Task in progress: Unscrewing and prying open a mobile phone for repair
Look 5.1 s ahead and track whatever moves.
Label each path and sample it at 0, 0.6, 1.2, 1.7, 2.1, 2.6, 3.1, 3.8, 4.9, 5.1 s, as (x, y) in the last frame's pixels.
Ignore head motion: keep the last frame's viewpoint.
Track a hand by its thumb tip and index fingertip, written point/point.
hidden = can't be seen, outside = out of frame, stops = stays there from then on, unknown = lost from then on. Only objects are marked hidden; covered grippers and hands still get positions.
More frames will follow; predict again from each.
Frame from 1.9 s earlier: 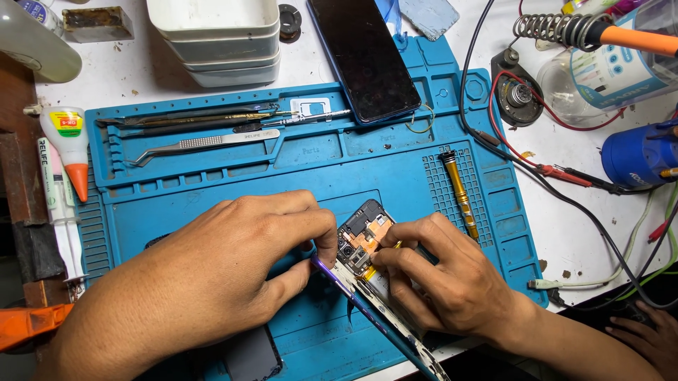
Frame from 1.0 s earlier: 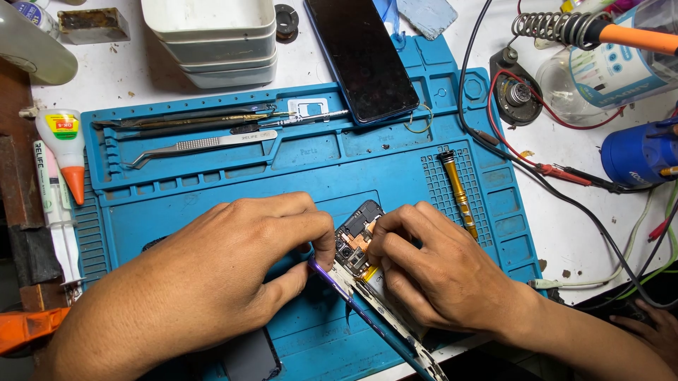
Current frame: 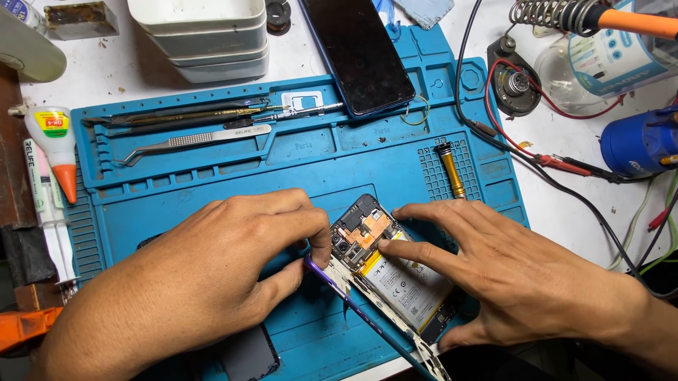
right hand: (442, 352)/(384, 243) (447, 341)/(381, 251) (449, 337)/(367, 244) (452, 344)/(373, 250) (451, 343)/(372, 247) (448, 341)/(370, 253) (446, 344)/(375, 255) (402, 365)/(377, 259) (409, 368)/(373, 256) (407, 371)/(373, 255)

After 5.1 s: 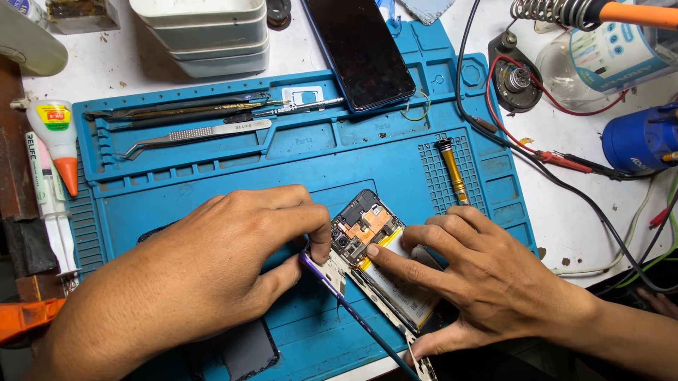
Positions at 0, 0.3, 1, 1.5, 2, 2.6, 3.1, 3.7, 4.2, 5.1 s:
purple phone midframe: (366, 311) (363, 313) (360, 312) (366, 306) (356, 312) (355, 311) (354, 314) (356, 312) (362, 312) (395, 265)
left hand: (297, 264)/(314, 260) (299, 267)/(311, 263) (295, 262)/(314, 260) (295, 260)/(316, 257) (295, 264)/(314, 263) (290, 261)/(314, 260) (293, 263)/(312, 262) (296, 262)/(315, 261) (299, 259)/(318, 258) (341, 216)/(354, 195)
right hand: (408, 367)/(374, 250) (404, 367)/(373, 250) (398, 373)/(372, 252) (417, 366)/(379, 250) (407, 379)/(370, 248) (399, 367)/(374, 252) (398, 370)/(369, 251) (411, 330)/(397, 229) (424, 349)/(395, 234) (456, 299)/(461, 254)

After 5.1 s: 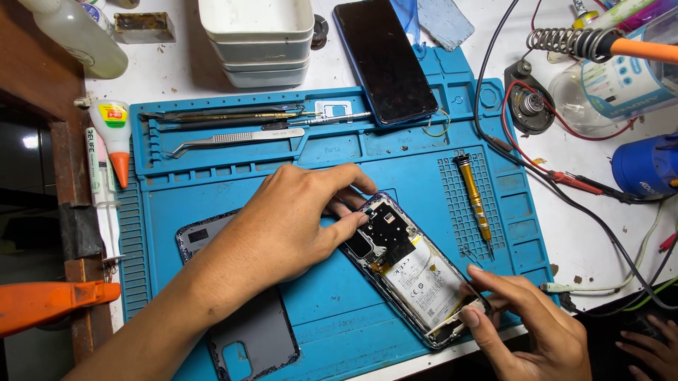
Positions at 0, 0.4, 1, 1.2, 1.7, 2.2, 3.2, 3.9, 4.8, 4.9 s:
opened phone body with battery and circuit board: (415, 273) (416, 271) (415, 273) (416, 275) (413, 278) (416, 276) (421, 281) (427, 287) stops
purple phone midframe: (411, 270) (413, 268) (411, 269) (413, 272) (409, 274) (413, 272) (418, 277) (426, 281) stops
left hand: (363, 220)/(376, 200) (369, 216)/(376, 199) (371, 216)/(377, 201) (371, 217)/(374, 204) (367, 219)/(370, 205) (374, 218)/(372, 207) (381, 225)/(361, 217) (404, 235)/(397, 232) (416, 228)/(409, 217) (408, 232)/(407, 212)
right hand: (469, 307)/(474, 263) (468, 307)/(473, 271) (406, 353)/(457, 280) (408, 333)/(451, 274) (407, 332)/(447, 278) (413, 336)/(455, 276) (418, 335)/(462, 273) (448, 340)/(465, 282) (442, 349)/(469, 299) (442, 347)/(464, 298)

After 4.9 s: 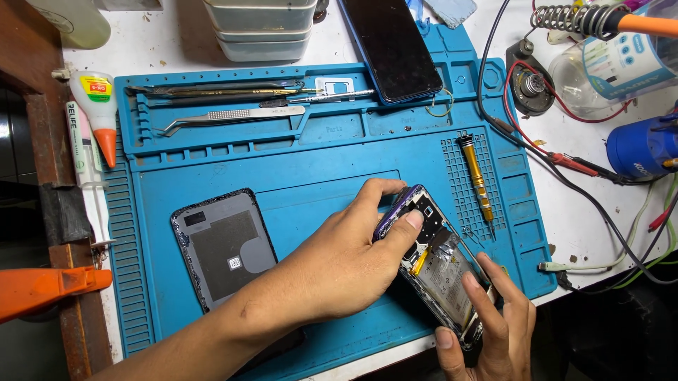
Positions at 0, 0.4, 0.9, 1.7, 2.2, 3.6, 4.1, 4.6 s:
left hand: (416, 212)/(411, 194) (417, 219)/(414, 196) (419, 222)/(412, 199) (421, 232)/(419, 201) (425, 235)/(424, 203) (429, 232)/(422, 200) (443, 215)/(423, 200) (443, 208)/(427, 205)
right hand: (445, 328)/(468, 279) (440, 320)/(442, 296) (434, 306)/(437, 289) (418, 298)/(430, 288) (421, 295)/(426, 287) (426, 305)/(431, 289) (434, 308)/(439, 294) (420, 314)/(420, 301)

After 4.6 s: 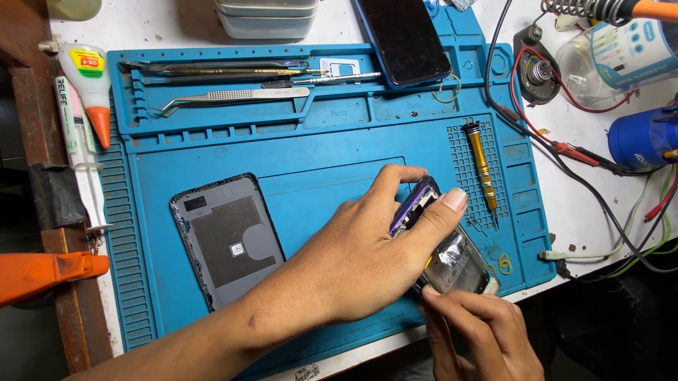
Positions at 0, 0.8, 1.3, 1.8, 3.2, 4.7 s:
opened phone body with battery and circuit board: (451, 257) (448, 249) (449, 246) (447, 244) (462, 237) (464, 244)
purple phone midframe: (446, 257) (445, 246) (446, 243) (444, 241) (461, 234) (463, 240)
left hand: (459, 192)/(435, 191) (430, 205)/(431, 183) (439, 195)/(404, 247) (438, 182)/(419, 208) (447, 198)/(442, 225) (460, 209)/(448, 219)
right hand: (425, 300)/(427, 287) (429, 293)/(436, 279) (431, 283)/(436, 279) (428, 279)/(433, 274) (431, 265)/(440, 260) (434, 270)/(504, 218)

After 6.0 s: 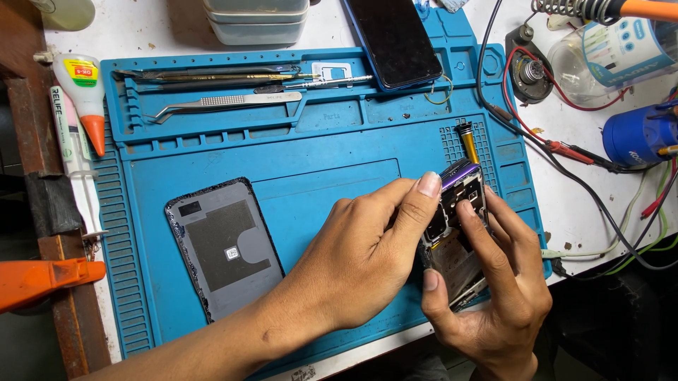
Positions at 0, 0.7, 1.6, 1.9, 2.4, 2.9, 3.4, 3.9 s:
purple phone midframe: (458, 239) (479, 234) (468, 237) (458, 242) (455, 239) (454, 237) (448, 236) (453, 239)
left hand: (436, 184)/(406, 239) (433, 176)/(405, 240) (438, 184)/(428, 236) (438, 185)/(429, 239) (438, 184)/(423, 242) (435, 185)/(434, 235) (434, 195)/(441, 220) (446, 195)/(408, 163)
right hand: (435, 266)/(466, 210) (449, 269)/(502, 206) (432, 260)/(493, 203) (420, 264)/(475, 210) (417, 261)/(466, 207) (420, 261)/(462, 202) (424, 263)/(453, 199) (439, 273)/(438, 206)

